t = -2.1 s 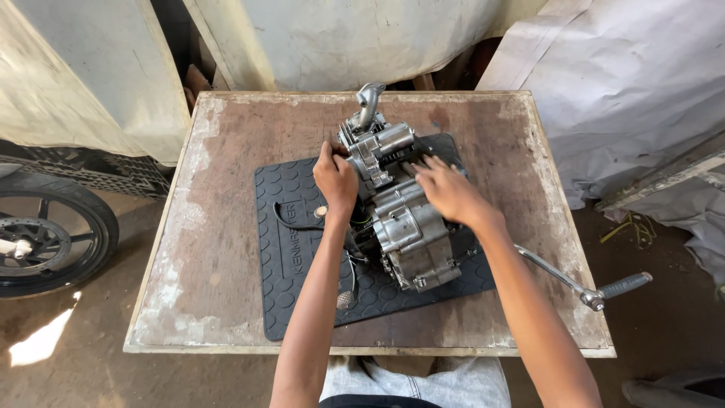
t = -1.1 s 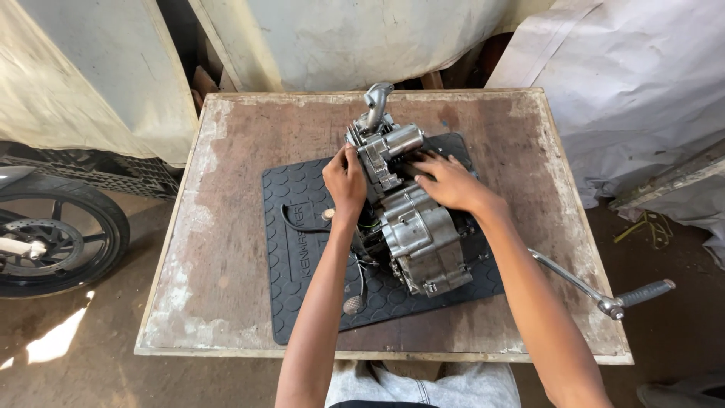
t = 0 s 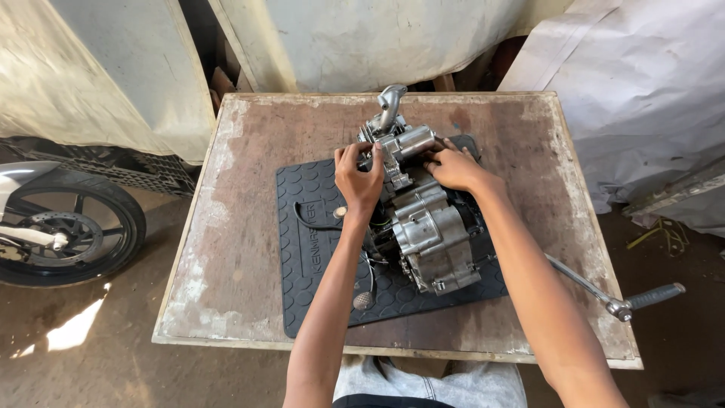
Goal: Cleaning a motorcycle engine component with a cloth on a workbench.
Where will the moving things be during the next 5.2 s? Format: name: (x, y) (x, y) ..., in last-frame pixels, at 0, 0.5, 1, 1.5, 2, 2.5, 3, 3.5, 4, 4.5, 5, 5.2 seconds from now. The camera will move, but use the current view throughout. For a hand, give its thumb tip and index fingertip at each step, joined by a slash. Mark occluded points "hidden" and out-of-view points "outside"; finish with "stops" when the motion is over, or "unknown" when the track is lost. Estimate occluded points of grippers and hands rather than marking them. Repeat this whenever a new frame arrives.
dark olive cloth: (428, 158) (430, 163) (433, 171) (430, 156) (439, 176) (439, 153) (435, 177) (433, 156) (442, 169) (433, 160) (444, 151) (463, 143)
left hand: (373, 141)/(373, 146) (383, 155)/(376, 149) (364, 145)/(370, 145) (353, 148)/(373, 147) (356, 149)/(373, 148) (353, 148)/(371, 150) (361, 150)/(371, 147) stops
right hand: (425, 165)/(427, 156) (427, 172)/(430, 163) (441, 184)/(438, 167) (425, 161)/(430, 155) (449, 189)/(442, 174) (432, 157)/(440, 142) (449, 186)/(438, 176) (425, 161)/(429, 160) (437, 186)/(438, 184) (429, 166)/(428, 168) (437, 168)/(434, 159) (439, 160)/(439, 147)

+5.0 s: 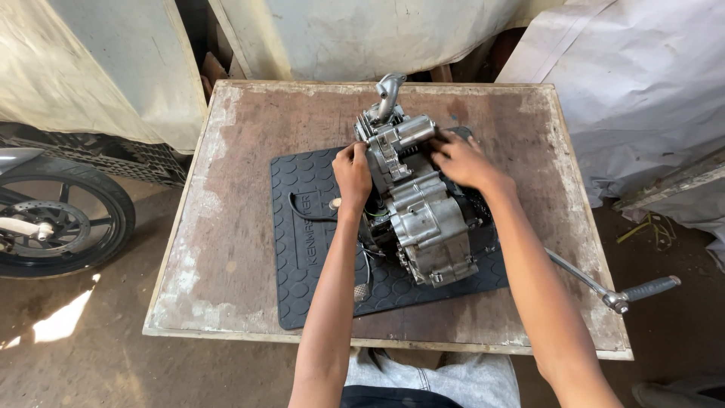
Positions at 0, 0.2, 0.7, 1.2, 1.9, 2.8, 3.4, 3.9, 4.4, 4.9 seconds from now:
dark olive cloth: (438, 142) (457, 134) (463, 164) (462, 136) (420, 156) (417, 101) (437, 137) (433, 162) stops
left hand: (358, 143)/(368, 139) (359, 141)/(368, 139) (358, 144)/(370, 142) (356, 149)/(369, 146) (356, 148)/(369, 146) (363, 147)/(374, 147) (363, 144)/(376, 142) (367, 143)/(375, 140) (357, 87)/(362, 83) (413, 88)/(406, 84)
right hand: (431, 158)/(429, 149) (434, 151)/(433, 138) (472, 190)/(464, 175) (431, 151)/(439, 135) (417, 164)/(418, 152) (436, 113)/(430, 104) (444, 166)/(449, 142) (435, 175)/(439, 162) (398, 212)/(432, 166) (403, 209)/(433, 170)

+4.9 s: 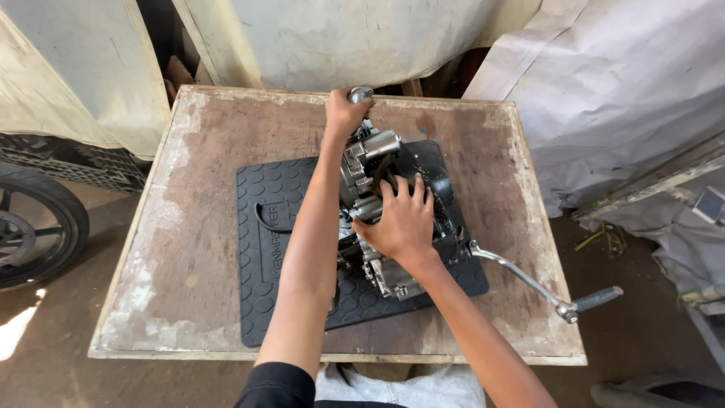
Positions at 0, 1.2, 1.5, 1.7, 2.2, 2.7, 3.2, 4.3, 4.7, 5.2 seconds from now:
dark olive cloth: (386, 172) (369, 174) (365, 176) (378, 167) (399, 158) (390, 152) (415, 132) (414, 148) (407, 150) (418, 154)
black rubber mat: (348, 239) (347, 255) (347, 260) (350, 260) stops
left hand: (370, 103)/(364, 99) (306, 131)/(299, 132) (300, 136)/(290, 138) (294, 150)/(284, 152) (330, 139)/(323, 133) (348, 154)/(347, 152) (344, 151)/(346, 151) stops
right hand: (357, 223)/(386, 184) (377, 233)/(375, 190) (385, 233)/(377, 188) (398, 231)/(383, 180) (412, 179)/(414, 160) (392, 170)/(395, 151) (430, 154)/(424, 142) (416, 161)/(422, 155) (425, 168)/(412, 154) (428, 160)/(431, 163)

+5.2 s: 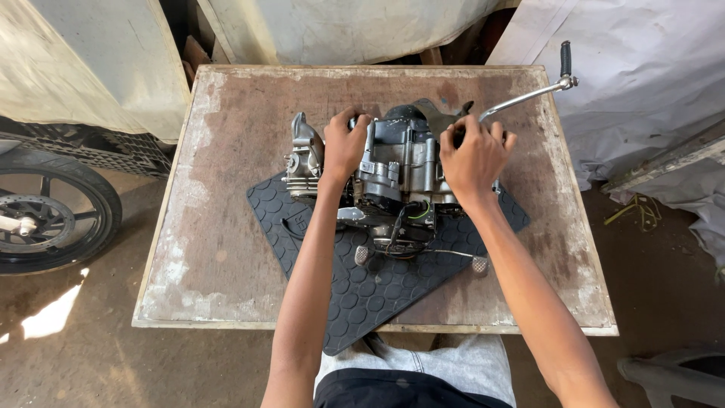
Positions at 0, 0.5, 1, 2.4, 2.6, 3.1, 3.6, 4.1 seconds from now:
dark olive cloth: (444, 119) (434, 111) (427, 112) (431, 111) (426, 109) (457, 129) (436, 112) (472, 138)
left hand: (366, 114)/(372, 117) (366, 117)/(372, 121) (365, 116)/(374, 117) (380, 129)/(373, 128) stops
right hand: (455, 125)/(458, 128) (427, 124)/(444, 135) (436, 116)/(438, 121) (426, 122)/(429, 115) (416, 120)/(426, 109) (451, 157)/(444, 137) (429, 128)/(418, 140) (486, 128)/(463, 135)

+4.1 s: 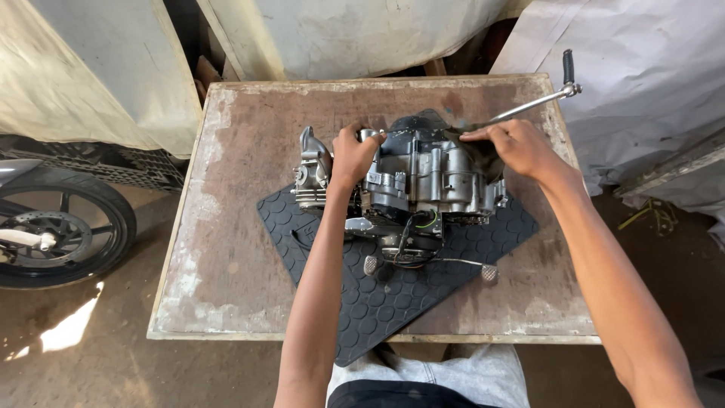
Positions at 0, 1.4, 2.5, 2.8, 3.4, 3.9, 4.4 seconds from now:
dark olive cloth: (478, 144) (420, 118) (429, 119) (433, 118) (460, 127) (443, 114) (455, 113)
right hand: (492, 134)/(469, 141) (422, 127)/(411, 133) (415, 135)/(435, 143) (415, 121)/(436, 145) (443, 144)/(439, 138) (412, 116)/(437, 117) (442, 111)/(451, 139)

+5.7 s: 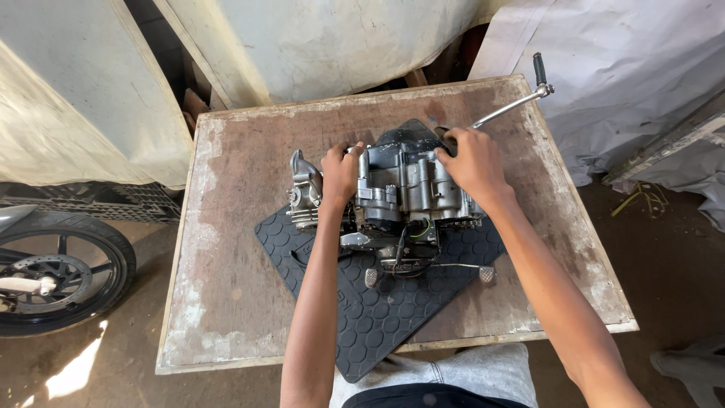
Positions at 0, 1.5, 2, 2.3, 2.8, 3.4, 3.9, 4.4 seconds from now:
dark olive cloth: (446, 138) (460, 140) (462, 135) (461, 142) (457, 142) (455, 145) (458, 143) (474, 150)
right hand: (438, 153)/(445, 141) (430, 155)/(464, 146) (432, 153)/(468, 134) (436, 153)/(461, 145) (436, 154)/(458, 138) (437, 150)/(450, 143) (436, 146)/(443, 131) (476, 146)/(473, 124)

